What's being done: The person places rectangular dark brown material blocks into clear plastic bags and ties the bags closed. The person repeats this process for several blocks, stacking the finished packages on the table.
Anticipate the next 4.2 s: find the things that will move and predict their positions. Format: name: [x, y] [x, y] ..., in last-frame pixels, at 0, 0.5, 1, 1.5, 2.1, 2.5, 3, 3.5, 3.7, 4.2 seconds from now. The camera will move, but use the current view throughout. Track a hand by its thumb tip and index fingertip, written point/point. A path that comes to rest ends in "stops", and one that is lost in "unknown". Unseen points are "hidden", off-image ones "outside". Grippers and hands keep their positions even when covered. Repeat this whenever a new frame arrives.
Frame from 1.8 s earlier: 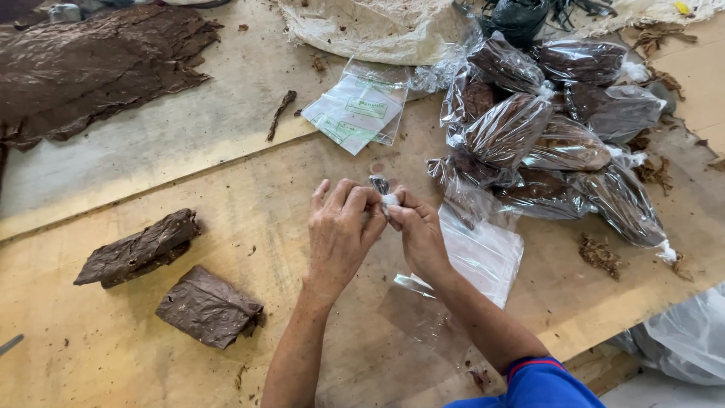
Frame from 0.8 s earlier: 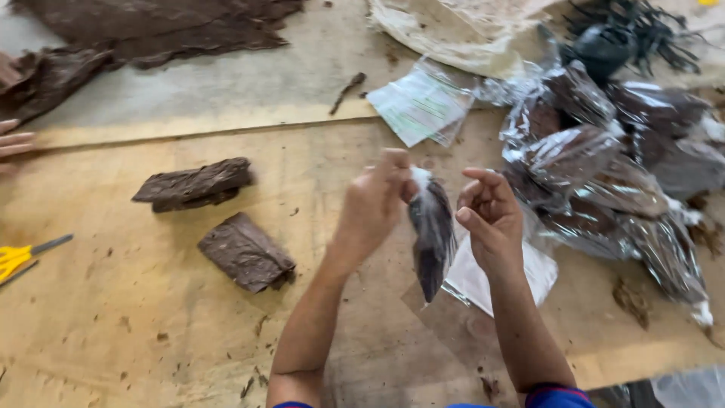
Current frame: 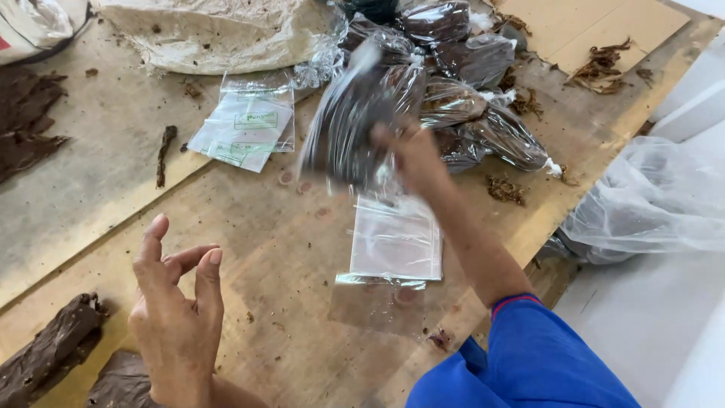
knotted clear bag containing a brown block: [353, 122] [368, 97] [384, 69] [400, 39] stops
clear plastic bag: [379, 304] [379, 304] [367, 283] [299, 193] [247, 223] [232, 258] [251, 233] [266, 230] [261, 241] [254, 234]
left hand: [214, 253]/[159, 222] [232, 261]/[210, 232] [229, 256]/[220, 247] [259, 231]/[241, 218] [220, 192]/[222, 189] [204, 205]/[220, 229] [236, 218]/[226, 226] [264, 222]/[261, 217] [259, 219]/[255, 217] [240, 210]/[236, 223]
right hand: [372, 129]/[373, 115] [434, 179]/[433, 174] [395, 251]/[391, 245] [350, 187]/[353, 181] [313, 205]/[316, 201] [280, 198]/[277, 168] [243, 228]/[247, 209] [255, 214]/[255, 212] [259, 208]/[263, 211] [263, 189]/[266, 191]

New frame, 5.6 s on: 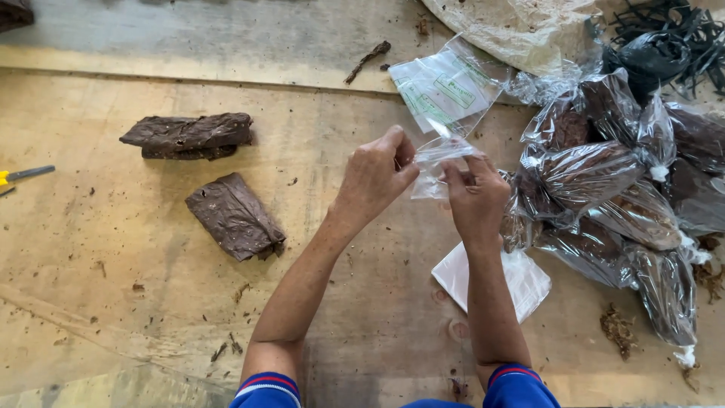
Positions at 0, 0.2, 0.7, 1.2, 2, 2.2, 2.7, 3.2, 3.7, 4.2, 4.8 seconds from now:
clear plastic bag: [442, 164] [429, 162] [446, 156] [453, 162] [491, 146] [484, 148] [445, 156] [366, 203] [395, 160] [417, 162] [404, 156]
long folded dark brown block: [188, 135] [188, 135] [188, 135] [196, 129] [211, 150] [212, 156] [206, 121] [366, 161] [380, 214] [330, 199] [371, 250]
left hand: [419, 161]/[408, 158] [417, 144]/[422, 150] [355, 108]/[342, 91] [179, 151]/[206, 113] [184, 145]/[215, 127] [195, 171]/[224, 154] [161, 146]/[203, 122] [324, 195]/[357, 174] [380, 209]/[369, 177] [309, 163]/[298, 143] [391, 221]/[395, 182]
right hand: [446, 162]/[452, 150] [431, 178]/[447, 138] [476, 163]/[478, 145] [471, 167]/[485, 148] [486, 161]/[528, 129] [479, 163]/[520, 132] [452, 160]/[471, 145] [425, 163]/[364, 171] [395, 192]/[388, 183] [423, 161]/[433, 145] [422, 200]/[391, 190]

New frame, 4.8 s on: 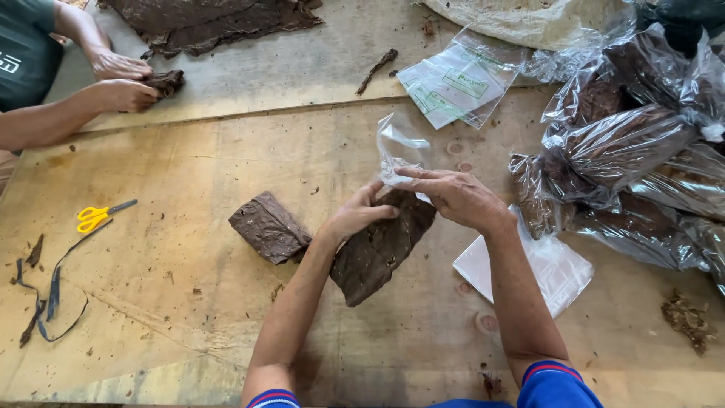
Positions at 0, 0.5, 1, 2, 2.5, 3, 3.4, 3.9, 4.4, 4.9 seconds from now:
clear plastic bag: [401, 153] [387, 149] [407, 150] [412, 139] [424, 156] [415, 146] [404, 139] [392, 151] [415, 169] [428, 167]
long folded dark brown block: [381, 244] [368, 217] [375, 221] [399, 221] [368, 201] [396, 213] [396, 205] [399, 203] [413, 216] [428, 210]
left hand: [400, 215]/[403, 179] [370, 186]/[368, 163] [373, 193]/[368, 168] [415, 213]/[398, 183] [387, 197]/[372, 182] [408, 197]/[405, 165] [417, 194]/[392, 159] [404, 181]/[379, 163] [415, 194]/[393, 173] [389, 193]/[389, 191]
right hand: [425, 192]/[392, 186] [410, 183]/[408, 181] [409, 168]/[411, 168] [415, 154]/[430, 172] [439, 135]/[441, 158] [404, 161]/[402, 152] [403, 184]/[396, 173] [419, 208]/[410, 203] [425, 182]/[423, 180] [439, 172]/[440, 183]

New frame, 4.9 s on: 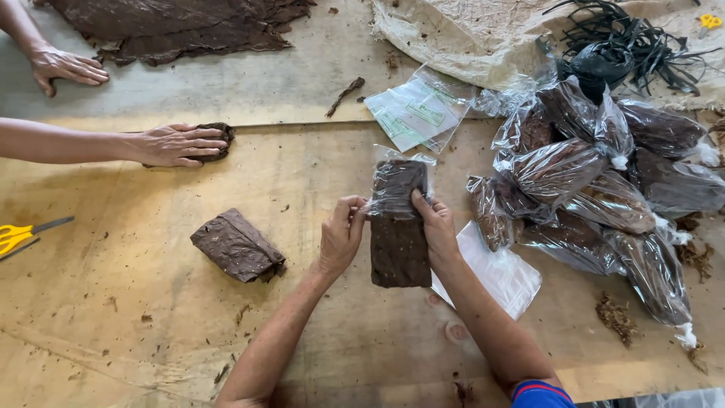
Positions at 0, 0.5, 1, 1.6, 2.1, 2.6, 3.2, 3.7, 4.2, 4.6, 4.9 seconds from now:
clear plastic bag: [400, 184] [402, 136] [399, 104] [411, 100] [393, 116] [414, 121] [402, 146] [392, 152] [363, 101] [389, 116] [374, 138]
long folded dark brown block: [400, 224] [395, 182] [383, 145] [392, 137] [380, 142] [405, 154] [399, 167] [390, 161] [357, 132] [377, 144] [369, 145]
left hand: [363, 207]/[363, 206] [356, 197]/[377, 184] [378, 184]/[374, 173] [383, 180]/[379, 165] [372, 172]/[365, 153] [393, 195]/[389, 155] [382, 205]/[394, 178] [378, 205]/[377, 206] [350, 156]/[342, 152] [373, 172]/[362, 161] [366, 176]/[357, 171]
right hand: [410, 189]/[410, 199] [412, 150]/[413, 152] [435, 133]/[426, 133] [427, 143]/[433, 136] [411, 182]/[413, 176] [409, 149]/[417, 123] [386, 175]/[385, 173] [371, 203]/[367, 197] [385, 191]/[396, 174] [394, 175]/[402, 162] [378, 195]/[382, 200]

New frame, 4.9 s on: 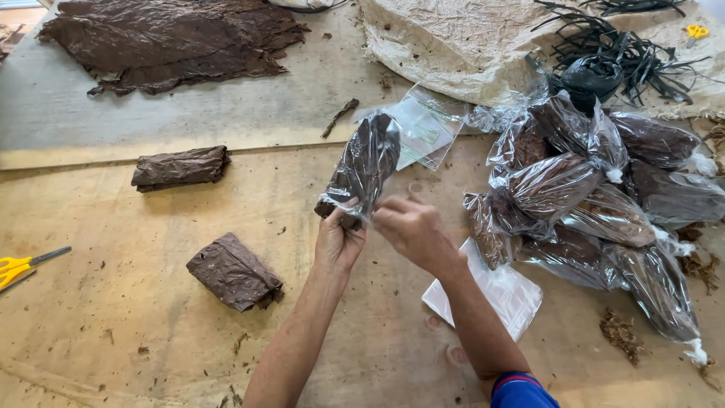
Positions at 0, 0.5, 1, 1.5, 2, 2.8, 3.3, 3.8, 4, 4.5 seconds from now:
clear plastic bag: [366, 164] [373, 183] [362, 173] [361, 186] [352, 194] [382, 188] [403, 191] [439, 154] [425, 167] [320, 207]
long folded dark brown block: [361, 170] [369, 182] [362, 170] [363, 174] [354, 182] [383, 182] [407, 185] [457, 153] [440, 168] [331, 216]
left hand: [360, 201]/[350, 196] [365, 206]/[362, 201] [379, 212]/[350, 176] [375, 219]/[359, 178] [377, 216]/[350, 176] [364, 210]/[355, 197] [390, 219]/[380, 217] [308, 180]/[325, 165] [376, 207]/[410, 197] [289, 184]/[291, 184]
right hand: [371, 221]/[375, 226] [371, 266]/[366, 271] [355, 231]/[351, 206] [341, 251]/[349, 255] [323, 277]/[325, 277] [478, 154]/[475, 158] [410, 176]/[413, 155] [460, 141]/[453, 137] [444, 159]/[445, 154] [449, 206]/[445, 186]

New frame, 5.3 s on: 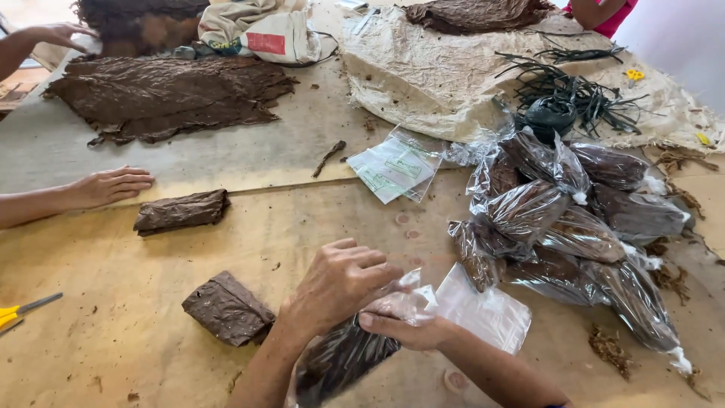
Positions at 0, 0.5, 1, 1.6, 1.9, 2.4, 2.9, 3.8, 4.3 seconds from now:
clear plastic bag: [357, 340] [384, 283] [385, 285] [371, 320] [373, 325] [369, 345] [393, 350] [376, 286] [327, 271]
long folded dark brown block: [346, 355] [377, 290] [377, 295] [365, 331] [366, 339] [367, 359] [393, 362] [350, 307] [321, 271]
left hand: [408, 289]/[400, 278] [389, 318]/[383, 268] [391, 317]/[385, 273] [405, 291]/[404, 279] [405, 277]/[415, 266] [399, 258]/[401, 273] [396, 341]/[436, 316] [356, 288]/[351, 281] [396, 320]/[407, 336]
right hand: [360, 319]/[376, 330] [393, 255]/[381, 261] [394, 254]/[377, 256] [385, 285]/[364, 283] [367, 322]/[351, 314] [364, 329]/[353, 348] [382, 324]/[367, 324] [391, 283]/[385, 267] [391, 293]/[378, 297]

